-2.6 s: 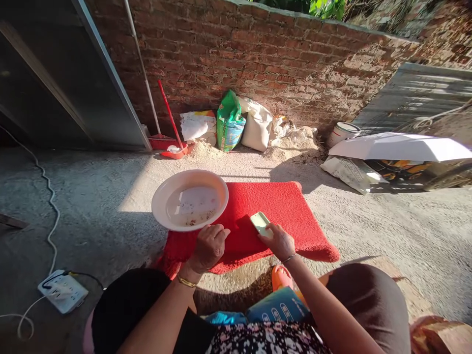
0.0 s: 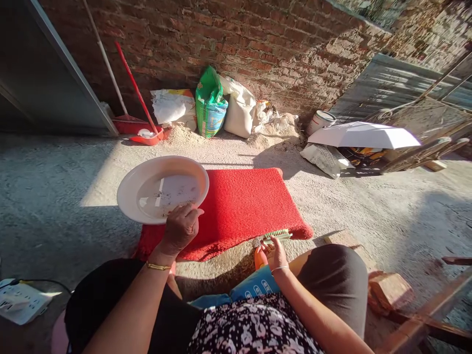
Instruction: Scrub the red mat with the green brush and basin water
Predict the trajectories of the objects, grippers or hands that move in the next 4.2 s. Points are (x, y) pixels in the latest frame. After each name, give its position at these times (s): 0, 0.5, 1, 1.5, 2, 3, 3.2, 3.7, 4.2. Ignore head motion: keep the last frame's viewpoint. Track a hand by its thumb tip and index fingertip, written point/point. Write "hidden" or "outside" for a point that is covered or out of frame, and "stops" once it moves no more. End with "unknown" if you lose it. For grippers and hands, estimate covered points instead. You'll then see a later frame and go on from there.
pale green scrub brush: (277, 236) (262, 236) (245, 236) (309, 214) (205, 227) (200, 227) (232, 205) (292, 215) (257, 231)
left hand: (191, 213)/(203, 214) (190, 212)/(202, 213) (190, 212)/(202, 213) (188, 210)/(199, 212) (180, 212)/(192, 211) (181, 213)/(193, 213) (182, 212)/(193, 214) (190, 210)/(201, 212) (190, 210)/(201, 211)

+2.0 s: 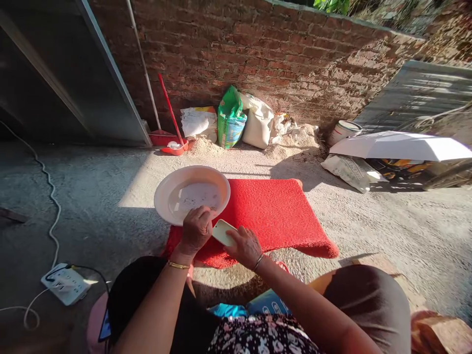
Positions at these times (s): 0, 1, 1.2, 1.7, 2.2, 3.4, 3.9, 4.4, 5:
pale green scrub brush: (225, 233) (220, 233) (250, 214) (315, 229) (276, 242) (325, 239) (338, 242) (321, 249) (319, 248)
left hand: (205, 216)/(216, 216) (205, 217)/(215, 219) (207, 216)/(216, 219) (213, 215)/(223, 217) (214, 215)/(223, 217) (223, 219)/(230, 224) (240, 249)/(248, 231) (239, 245)/(248, 230) (239, 245)/(247, 230)
right hand: (225, 247)/(226, 233) (223, 245)/(220, 234) (250, 225)/(252, 215) (308, 234)/(313, 234) (275, 254)/(276, 244) (318, 244)/(323, 244) (328, 245)/(337, 245) (317, 245)/(318, 248) (310, 243)/(309, 250)

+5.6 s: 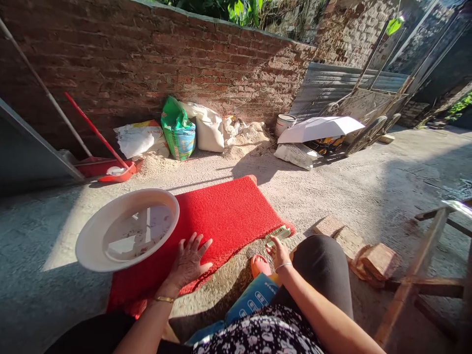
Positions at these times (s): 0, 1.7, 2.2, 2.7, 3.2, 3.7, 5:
pale green scrub brush: (278, 236) (279, 234) (256, 227) (231, 220) (242, 202) (222, 207) (226, 202)
left hand: (208, 260)/(210, 242) (204, 260)/(209, 242) (208, 265)/(212, 242) (213, 268)/(215, 242) (210, 266)/(211, 244) (206, 265)/(209, 245) (211, 268)/(212, 244)

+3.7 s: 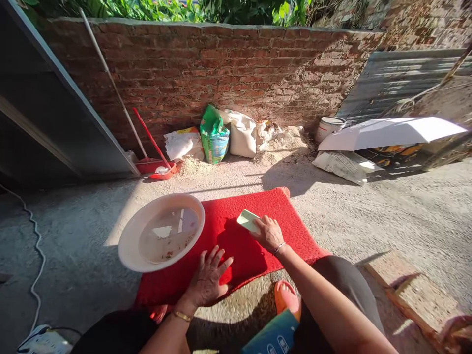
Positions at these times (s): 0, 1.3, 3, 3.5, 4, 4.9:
pale green scrub brush: (249, 221) (253, 215) (246, 217) (275, 202) (269, 195) hidden
left hand: (226, 282)/(232, 260) (231, 286)/(234, 260) (236, 289)/(237, 261) stops
right hand: (251, 233)/(252, 224) (254, 224)/(258, 215) (245, 230)/(245, 229) (274, 210)/(277, 205) (266, 201)/(270, 200) unknown

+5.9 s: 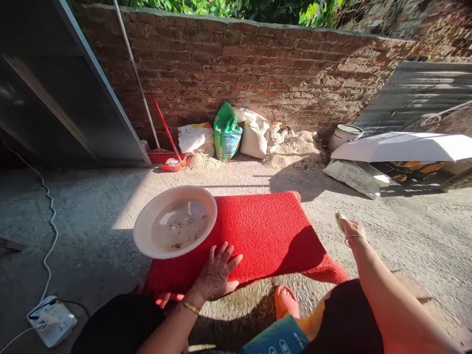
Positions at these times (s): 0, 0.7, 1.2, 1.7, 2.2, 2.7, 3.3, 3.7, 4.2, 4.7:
pale green scrub brush: hidden (282, 220) (295, 204) (328, 223) (290, 239) (295, 229) (325, 234) (244, 247) (295, 246) (251, 258)
left hand: (236, 281)/(239, 258) (234, 276)/(238, 257) (234, 277)/(239, 257) (234, 277)/(239, 257) (234, 273)/(239, 256) (233, 273)/(239, 256) (238, 281)/(240, 257) (227, 263)/(230, 251) (184, 258)/(191, 250) (159, 248)/(165, 239)

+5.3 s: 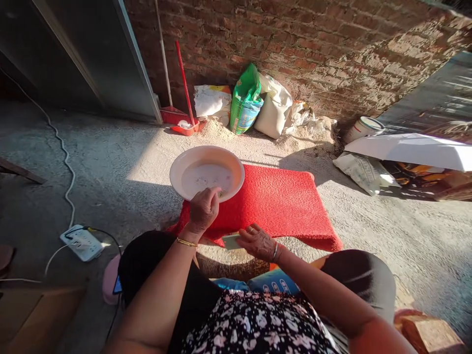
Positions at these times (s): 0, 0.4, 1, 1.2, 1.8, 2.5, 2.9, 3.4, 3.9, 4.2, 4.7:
pale green scrub brush: (233, 241) (309, 248) (252, 207) (314, 215) (228, 211) (246, 190) (332, 210) (261, 197) (308, 214) (273, 212) (342, 236)
left hand: (215, 192)/(221, 190) (220, 199)/(227, 199) (225, 199)/(233, 200) (221, 199)/(229, 200) (214, 194)/(221, 194) (212, 193)/(220, 193) (240, 218)/(245, 214) (239, 233)/(245, 210) (237, 229)/(244, 209) stops
right hand: (244, 245)/(235, 244) (321, 260)/(310, 253) (252, 218)/(254, 208) (303, 217)/(311, 216) (235, 222)/(231, 213) (243, 197)/(250, 196) (318, 209)/(326, 212) (259, 208)/(264, 203) (304, 223)/(307, 220) (273, 224)/(276, 218) (343, 235)/(340, 235)

